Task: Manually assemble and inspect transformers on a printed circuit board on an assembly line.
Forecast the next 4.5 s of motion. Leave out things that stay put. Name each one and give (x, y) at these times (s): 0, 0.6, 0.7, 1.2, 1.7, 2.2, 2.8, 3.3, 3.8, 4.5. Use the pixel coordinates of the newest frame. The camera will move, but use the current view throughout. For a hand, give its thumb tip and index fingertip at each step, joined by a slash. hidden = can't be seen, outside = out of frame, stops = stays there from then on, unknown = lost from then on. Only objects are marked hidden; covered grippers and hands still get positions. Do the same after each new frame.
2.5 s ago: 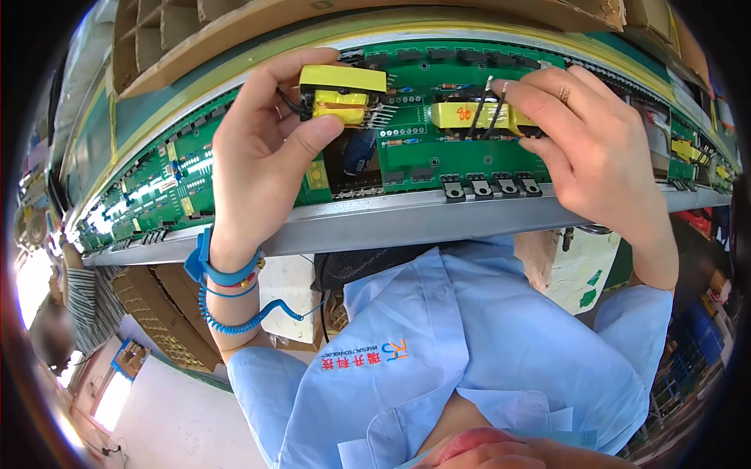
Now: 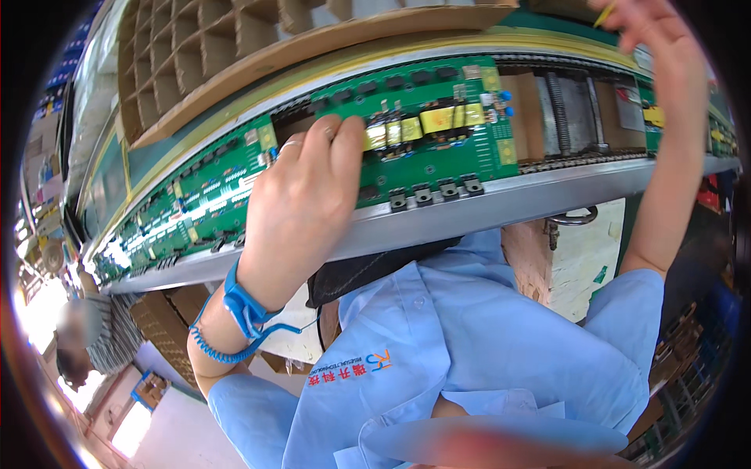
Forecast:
green circuit board: (422, 131) (422, 131) (422, 131) (463, 124) (543, 100) (683, 127) stops
yellow transformer: (366, 138) (343, 153) (344, 151) (390, 134) (517, 101) (588, 104) hidden hidden hidden hidden
yellow transformer: (452, 118) (452, 118) (452, 118) (516, 114) (606, 106) (644, 116) hidden hidden hidden hidden
yellow-green wire: (604, 15) (487, 83) (487, 82) hidden hidden hidden hidden hidden hidden hidden
empty cardboard divider tray: (258, 47) (258, 47) (258, 47) (258, 47) (258, 47) outside (170, 79) outside (378, 404) (358, 369)
partly filled cardboard divider tray: hidden hidden hidden hidden hidden hidden hidden (207, 368) (207, 368) (188, 362)
left hand: (339, 167)/(352, 128) (333, 181)/(336, 83) (336, 184)/(333, 80) (377, 186)/(379, 77) (512, 162)/(541, 66) (204, 108)/(189, 82) (100, 271)/(89, 269) outside (371, 399)/(373, 399) (228, 393)/(231, 383)
right hand: outside (506, 93)/(510, 85) (506, 95)/(509, 86) (505, 255)/(484, 248) (519, 205)/(502, 164) (571, 182)/(567, 141) (665, 161)/(664, 130) outside (368, 35)/(336, 38) (280, 247)/(264, 261)

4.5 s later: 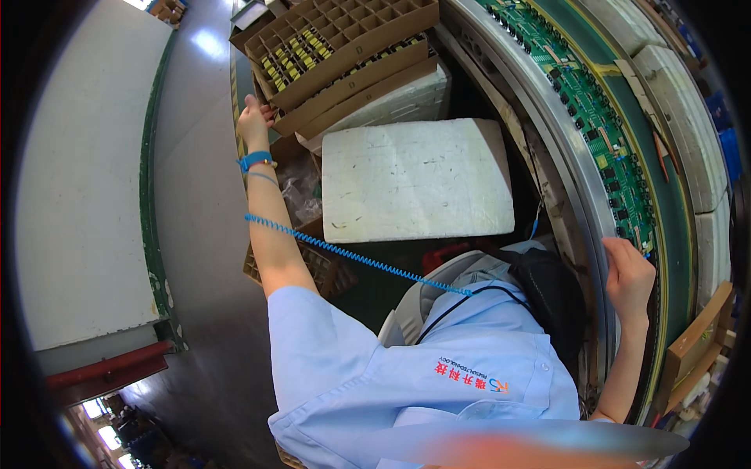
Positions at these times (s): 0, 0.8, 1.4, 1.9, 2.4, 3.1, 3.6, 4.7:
partly filled cardboard divider tray: (334, 41) (347, 49) (343, 58) (402, 109) (687, 139) (706, 221) (700, 226) (700, 226)
left hand: (250, 96)/(260, 101) (308, 125)/(306, 135) (348, 147)/(339, 151) (278, 193)/(293, 164) (450, 79)/(473, 42) (682, 193)/(675, 174) (691, 229)/(691, 213) (697, 147)/(697, 140)
right hand: (616, 254)/(611, 241) (426, 155)/(436, 131) (371, 129)/(380, 110) (406, 213)/(404, 171) (646, 290)/(656, 203) (694, 284)/(695, 270) (692, 252)/(696, 259) (693, 343)/(694, 335)

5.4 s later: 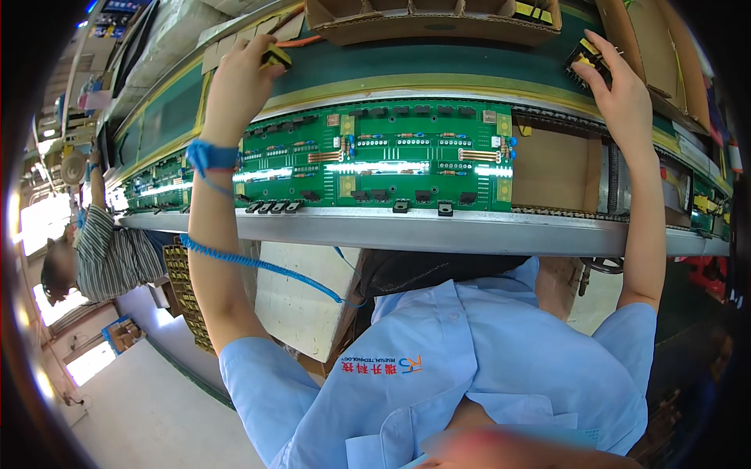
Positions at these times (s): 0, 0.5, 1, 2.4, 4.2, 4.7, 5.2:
yellow transformer: (275, 57) (363, 143) (385, 153) (418, 155) (498, 153) stops
yellow transformer: (587, 61) (590, 68) (592, 71) (589, 65) (560, 135) (546, 151) (542, 157)
left hand: (277, 60)/(267, 40) (373, 157)/(367, 110) (384, 162)/(388, 116) (400, 161)/(424, 129) unknown
right hand: (587, 60)/(589, 31) (593, 77)/(587, 43) (594, 80)/(595, 55) (589, 76)/(588, 50) (573, 145)/(561, 109) (559, 169)/(547, 134) (550, 171)/(536, 143)

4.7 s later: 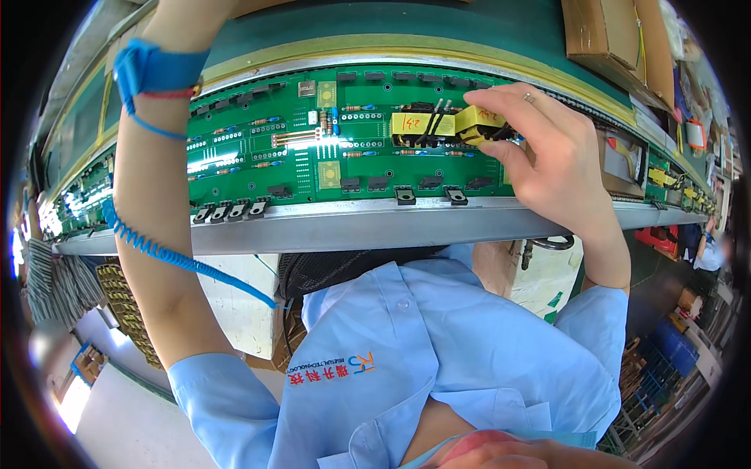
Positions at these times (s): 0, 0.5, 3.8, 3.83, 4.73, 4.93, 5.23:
green circuit board: (422, 132) (422, 132) (422, 132) (422, 132) (584, 148) (598, 151) (657, 181)
yellow transformer: (422, 125) (422, 125) (422, 125) (422, 125) (615, 155) (633, 168) (657, 184)
yellow transformer: (479, 123) (474, 129) (495, 134) (495, 134) (636, 167) (648, 176) (668, 190)
yellow transformer: hidden hidden (474, 132) (469, 131) (616, 159) (625, 172) (647, 183)
right hand: (496, 144)/(480, 104) (484, 147)/(466, 115) (549, 135)/(554, 129) (549, 136)/(554, 128) (548, 218)/(550, 205) (577, 213)/(577, 183) (594, 217)/(597, 174)

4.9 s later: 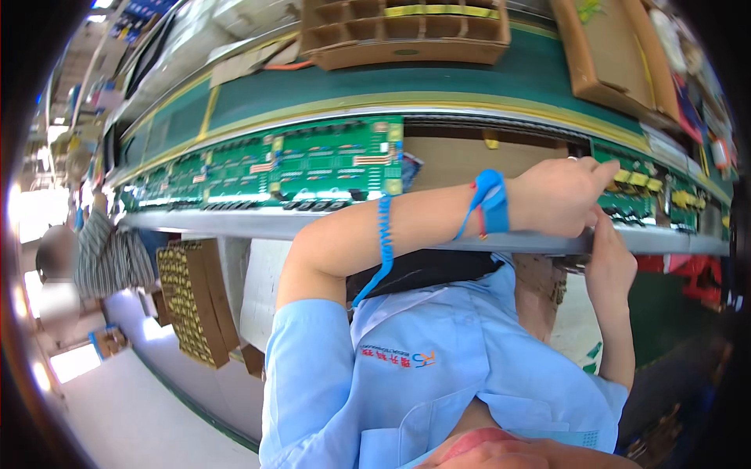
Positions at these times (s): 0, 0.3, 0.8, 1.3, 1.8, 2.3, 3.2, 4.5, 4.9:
green circuit board: (622, 184) (678, 202) (678, 202) (678, 202) (678, 202) (678, 202) (678, 202) hidden hidden
green circuit board: (337, 161) (348, 156) (398, 158) (428, 158) stops
yellow transformer: (636, 179) (658, 186) (658, 186) hidden hidden hidden hidden hidden hidden
yellow transformer: (652, 184) (673, 192) (673, 192) hidden hidden hidden hidden hidden hidden
yellow transformer: (620, 176) (640, 181) (640, 181) hidden hidden hidden hidden hidden hidden
yellow transformer: hidden hidden hidden hidden (376, 1) outside (392, 150) hidden (396, 175)
yellow transformer: hidden hidden hidden hidden (443, 5) (450, 4) (533, 61) (531, 74) (520, 77)
left hand: (584, 222)/(602, 160) (378, 169)/(386, 126) (383, 194)/(381, 150) (409, 8)/(399, 5) outside (364, 6)/outside (378, 164)/(391, 129) (430, 173)/(443, 150) (211, 313)/(194, 317)
right hand: (600, 238)/(597, 209) (619, 245)/(617, 202) (640, 241)/(634, 210) (645, 202)/(645, 180) (457, 6)/(474, 3) outside (543, 51)/(540, 34) (557, 60)/(553, 41) (572, 40)/(566, 20)

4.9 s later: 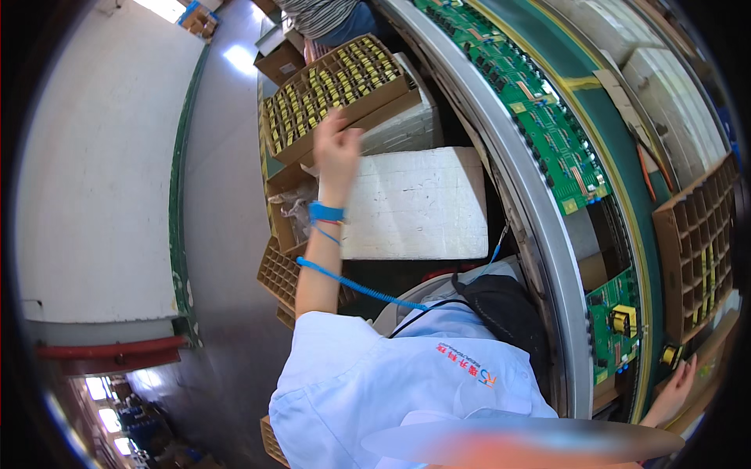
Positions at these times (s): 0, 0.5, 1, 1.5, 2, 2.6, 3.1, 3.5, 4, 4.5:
full cardboard tray of transformers: (332, 96) (340, 103) (341, 112) (341, 114) (344, 115) stops
left hand: (357, 133)/(340, 113) (274, 145)/(293, 156) (308, 169)/(320, 175) (307, 183)/(323, 177) (309, 182)/(322, 174) (312, 184)/(323, 180) (307, 186)/(322, 179) (308, 186)/(323, 179) (309, 188)/(321, 181) (312, 191)/(321, 181)
right hand: (686, 365)/(696, 355) (554, 196)/(545, 164) (413, 139)/(426, 125) (334, 201)/(321, 172) (339, 182)/(331, 154) (346, 164)/(352, 131) (354, 146)/(370, 111) (379, 133)/(383, 91) (418, 106)/(397, 82) (424, 89)/(405, 66)

